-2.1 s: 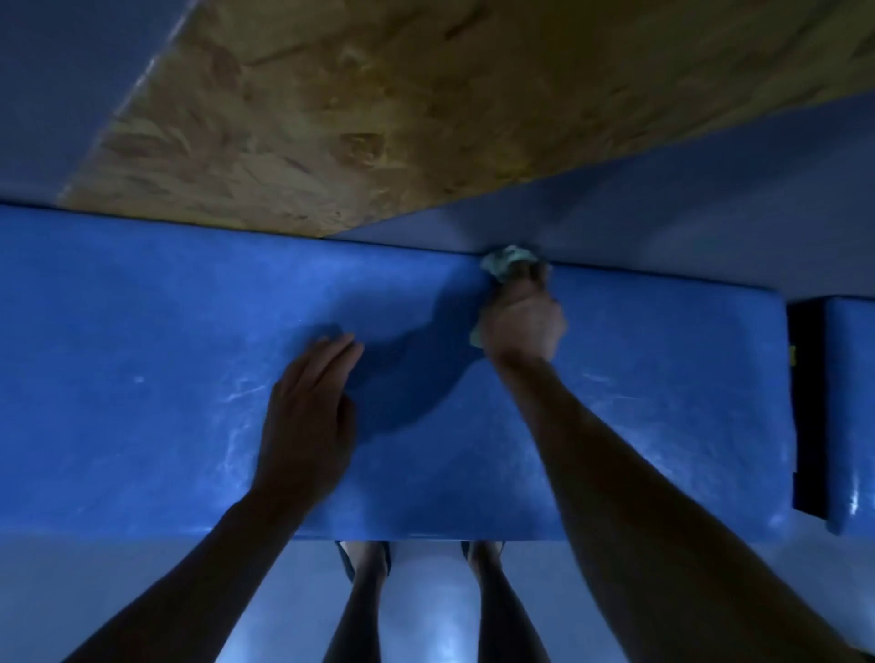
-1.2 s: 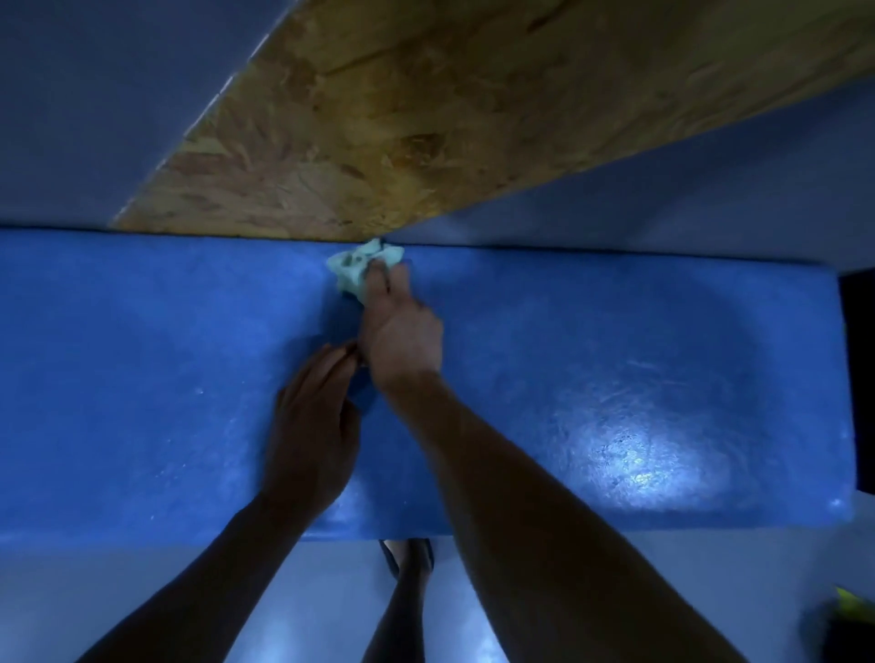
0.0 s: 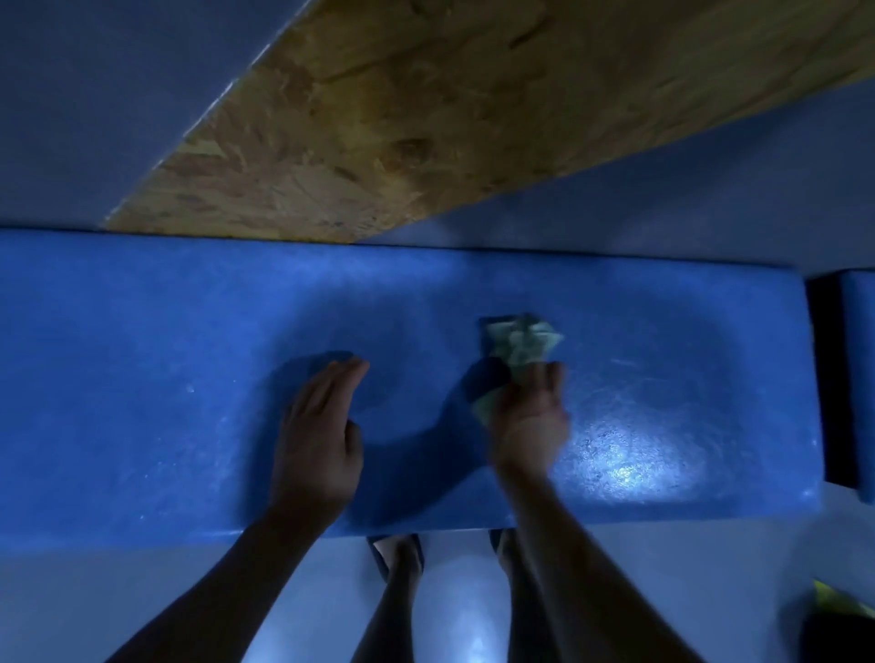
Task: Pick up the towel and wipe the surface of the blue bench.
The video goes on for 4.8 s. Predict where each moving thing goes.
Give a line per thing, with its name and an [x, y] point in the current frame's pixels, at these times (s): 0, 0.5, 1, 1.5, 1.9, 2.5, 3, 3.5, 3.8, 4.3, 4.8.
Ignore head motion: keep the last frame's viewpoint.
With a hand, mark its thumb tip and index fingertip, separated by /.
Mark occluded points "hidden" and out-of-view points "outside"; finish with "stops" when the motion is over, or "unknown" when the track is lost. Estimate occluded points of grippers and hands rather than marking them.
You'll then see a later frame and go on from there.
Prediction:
light green towel: [521, 346] [554, 386] [388, 430] [458, 456] [588, 468] [564, 492] [334, 491] [474, 487] [232, 511] [379, 475] [385, 458]
left hand: [341, 422]/[358, 362] [364, 424]/[383, 369] [343, 445]/[364, 381] [355, 516]/[378, 447] [341, 569]/[375, 494] [303, 605]/[341, 525] [243, 589]/[271, 513] [187, 568]/[212, 502] [163, 561]/[186, 495] [124, 549]/[144, 480] [107, 529]/[134, 463]
right hand: [511, 392]/[521, 366] [572, 418]/[572, 397] [410, 471]/[410, 409] [469, 508]/[463, 456] [612, 504]/[607, 465] [574, 527]/[585, 469] [339, 531]/[335, 498] [465, 524]/[487, 492] [247, 556]/[245, 530] [360, 514]/[376, 490] [390, 496]/[411, 467]

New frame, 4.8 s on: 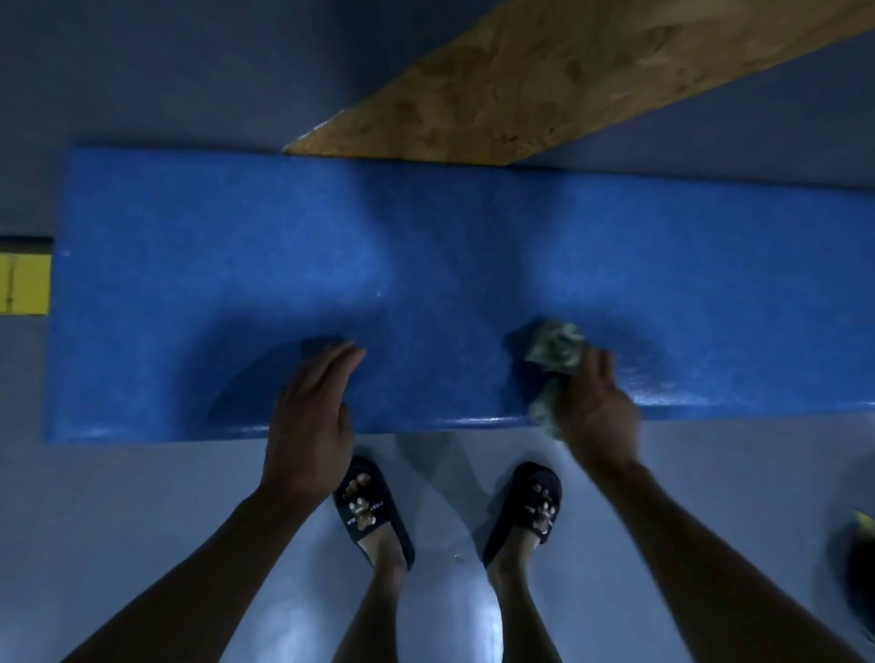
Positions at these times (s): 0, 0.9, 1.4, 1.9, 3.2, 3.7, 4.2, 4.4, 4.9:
light green towel: [554, 353] [546, 309] [513, 273] [373, 270] [394, 179] [427, 184] [520, 184] [403, 174] [463, 182]
left hand: [334, 407]/[355, 349] [316, 364]/[336, 321] [312, 338]/[329, 291] [319, 308]/[334, 253] [346, 293]/[355, 242] [330, 287]/[342, 236] [320, 280]/[331, 235] [292, 290]/[307, 240] [205, 278]/[223, 226]
right hand: [562, 384]/[579, 359] [543, 344]/[556, 320] [529, 304]/[540, 277] [397, 303]/[402, 259] [419, 211]/[414, 171] [441, 211]/[443, 190] [540, 206]/[545, 192] [414, 203]/[421, 180] [472, 207]/[480, 191]

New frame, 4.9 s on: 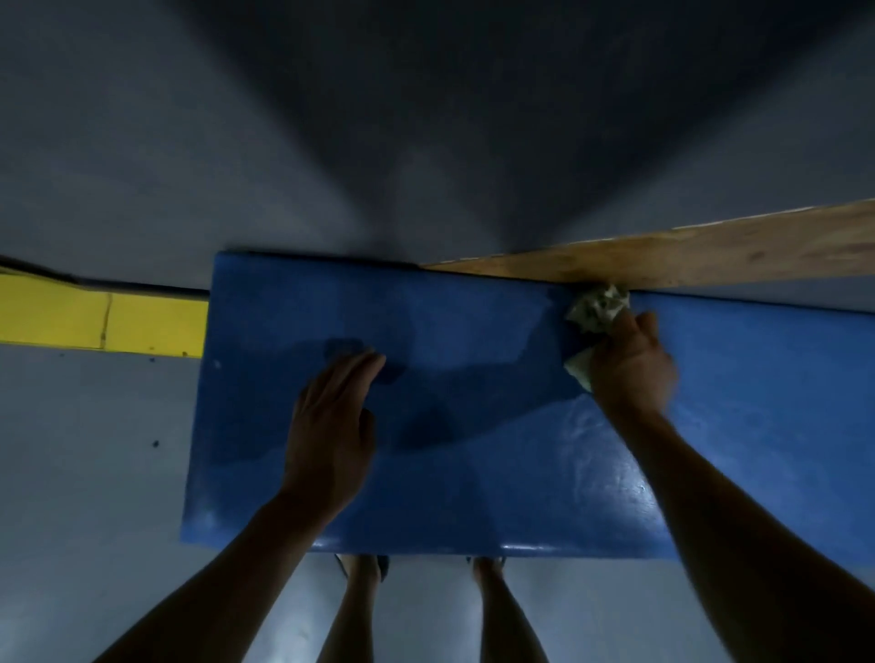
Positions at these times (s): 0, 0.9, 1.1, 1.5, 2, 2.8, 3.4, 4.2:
light green towel: [597, 313] [368, 281] [424, 300] [382, 335] [522, 363] [431, 391] [511, 426] [440, 488]
left hand: [358, 411]/[375, 356] [280, 415]/[292, 365] [279, 416]/[294, 364] [289, 418]/[306, 363] [294, 421]/[313, 369] [305, 444]/[333, 385] [312, 473]/[336, 416] [333, 547]/[348, 488]
right hand: [608, 343]/[613, 322] [385, 295]/[387, 279] [453, 316]/[445, 285] [380, 371]/[405, 347] [520, 406]/[542, 365] [419, 446]/[451, 399] [494, 481]/[527, 430] [444, 547]/[457, 493]

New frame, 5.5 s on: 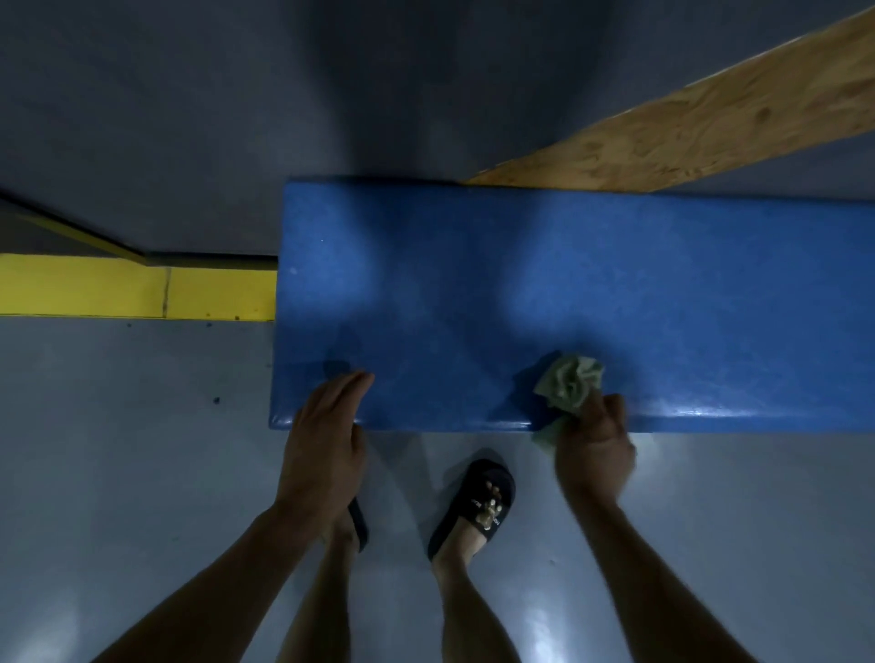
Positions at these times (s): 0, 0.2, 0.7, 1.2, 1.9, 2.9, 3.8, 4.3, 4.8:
light green towel: [567, 385] [433, 396] [488, 382] [502, 371] [485, 361] [355, 317] [461, 195] [453, 200] [308, 198]
left hand: [351, 426]/[364, 376] [323, 426]/[339, 375] [283, 438]/[297, 381] [273, 422]/[283, 369] [237, 398]/[252, 343] [268, 322]/[283, 281] [260, 294]/[269, 251] [258, 294]/[262, 242] [258, 307]/[260, 253]
right hand: [576, 420]/[578, 387] [437, 428]/[439, 394] [482, 421]/[493, 393] [503, 393]/[517, 378] [472, 388]/[497, 375] [381, 336]/[379, 298] [448, 236]/[476, 201] [468, 212]/[479, 191] [336, 215]/[334, 191]

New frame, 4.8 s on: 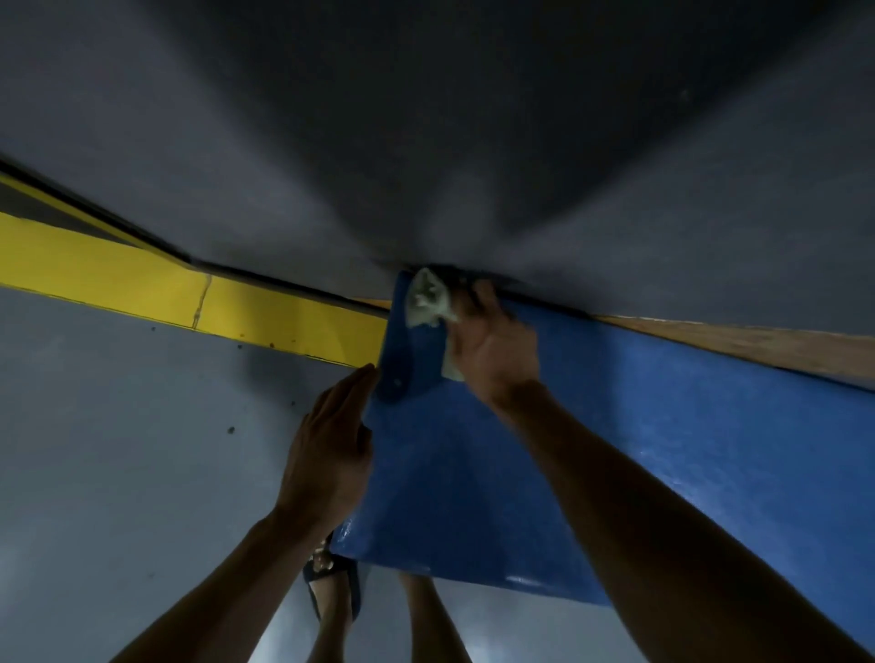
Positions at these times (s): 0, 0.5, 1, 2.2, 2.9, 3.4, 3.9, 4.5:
light green towel: [431, 303] [393, 272] [377, 297] [379, 338] [407, 412] [480, 487] [325, 484] [579, 526]
left hand: [356, 423]/[371, 363] [330, 433]/[339, 375] [312, 437]/[327, 380] [278, 468]/[298, 409] [291, 505]/[316, 453] [291, 538]/[318, 488] [243, 545]/[272, 496] [300, 541]/[327, 489]
right hand: [457, 329]/[461, 303] [406, 294]/[419, 275] [413, 320]/[399, 292] [416, 370]/[399, 331] [425, 445]/[431, 407] [482, 532]/[495, 486] [343, 526]/[326, 491] [563, 573]/[604, 533]

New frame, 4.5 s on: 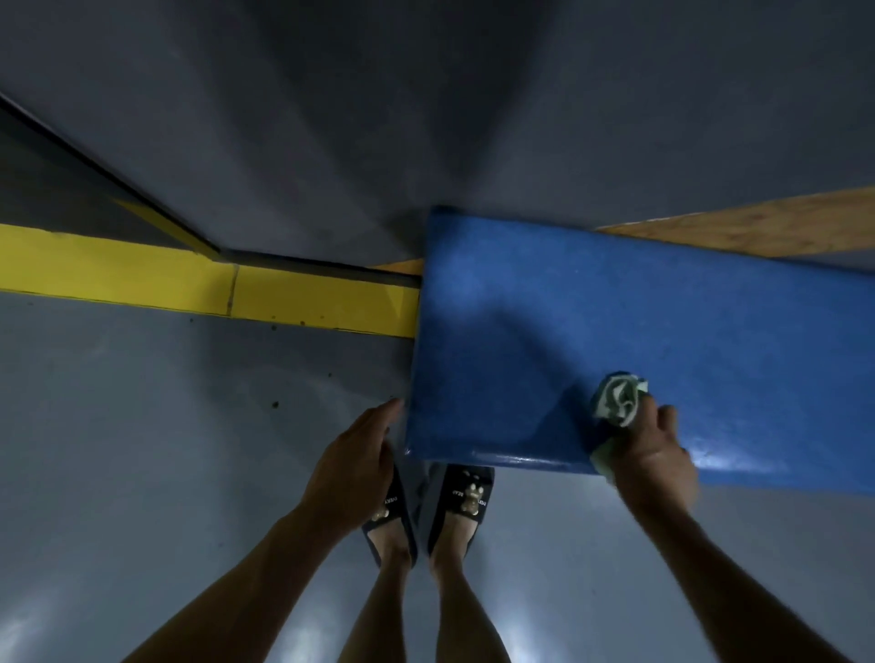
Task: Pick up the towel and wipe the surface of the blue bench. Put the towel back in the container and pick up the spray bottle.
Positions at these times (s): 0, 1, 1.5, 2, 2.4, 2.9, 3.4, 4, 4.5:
light green towel: [618, 403] [387, 420] [386, 413] [432, 221] [404, 442] [433, 399] [555, 442] [843, 475] outside
left hand: [383, 434]/[398, 392] [337, 420]/[354, 381] [347, 390]/[361, 356] [345, 388]/[358, 354] [360, 401]/[378, 370] [400, 428]/[416, 396] [443, 436]/[469, 413] [718, 490]/[749, 475] outside
right hand: [609, 444]/[641, 405] [418, 434]/[384, 411] [420, 429]/[402, 404] [462, 239]/[460, 218] [446, 475]/[406, 433] [457, 445]/[452, 394] [590, 485]/[580, 424] [858, 521]/[866, 473] outside

